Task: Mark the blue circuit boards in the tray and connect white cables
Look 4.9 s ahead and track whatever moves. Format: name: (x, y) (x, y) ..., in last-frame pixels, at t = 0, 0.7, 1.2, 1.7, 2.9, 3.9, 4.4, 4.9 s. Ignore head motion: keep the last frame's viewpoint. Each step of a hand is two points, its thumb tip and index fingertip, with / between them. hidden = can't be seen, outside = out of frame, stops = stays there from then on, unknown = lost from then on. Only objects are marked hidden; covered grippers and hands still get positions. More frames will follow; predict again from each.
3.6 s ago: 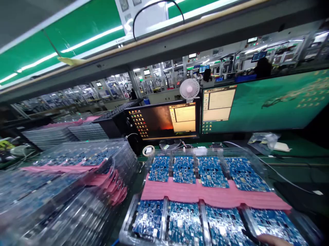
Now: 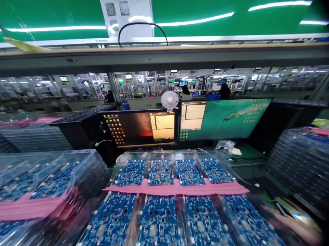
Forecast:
black marker pen: hidden hidden hidden (254, 180) (218, 170) (220, 173) (219, 173) (226, 168)

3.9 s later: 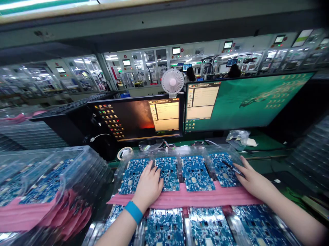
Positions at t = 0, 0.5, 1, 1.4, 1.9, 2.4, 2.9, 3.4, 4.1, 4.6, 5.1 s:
black marker pen: (233, 168) (232, 169) (241, 163) (265, 164) (257, 170) (273, 146) (254, 212) (246, 220) (240, 217) (231, 222) (227, 228)
white cable with connector: (254, 171) (254, 171) (254, 171) (254, 171) (248, 150) (242, 126) (221, 181) (219, 182) (219, 181) (216, 180) (215, 180)
left hand: (162, 179)/(161, 170) (163, 178)/(162, 169) (164, 178)/(161, 169) (163, 178)/(161, 169) (164, 178)/(162, 170) (165, 179)/(162, 170) (167, 180)/(163, 172) (168, 181)/(165, 172) stops
right hand: (236, 173)/(233, 164) (236, 173)/(232, 164) (242, 166)/(237, 160) (261, 167)/(265, 170) (256, 171)/(261, 175) (257, 150)/(258, 153) (242, 223)/(239, 226) (240, 236)/(233, 230) (236, 232)/(231, 223) (232, 232)/(234, 232) (230, 234)/(235, 239)

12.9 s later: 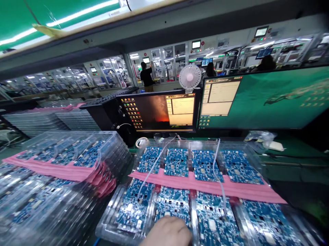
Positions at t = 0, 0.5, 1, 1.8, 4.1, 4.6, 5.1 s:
black marker pen: hidden hidden hidden outside (244, 228) (242, 227) hidden
left hand: outside/(186, 240) outside outside outside unknown

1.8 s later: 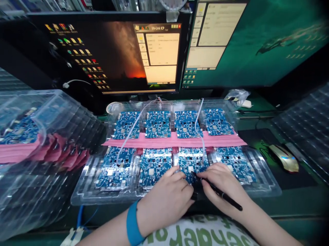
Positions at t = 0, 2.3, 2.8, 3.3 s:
black marker pen: (220, 193) (215, 169) (212, 169) hidden
right hand: (205, 181)/(197, 179) (208, 169)/(206, 163) (207, 168)/(204, 161) (202, 162)/(201, 165)

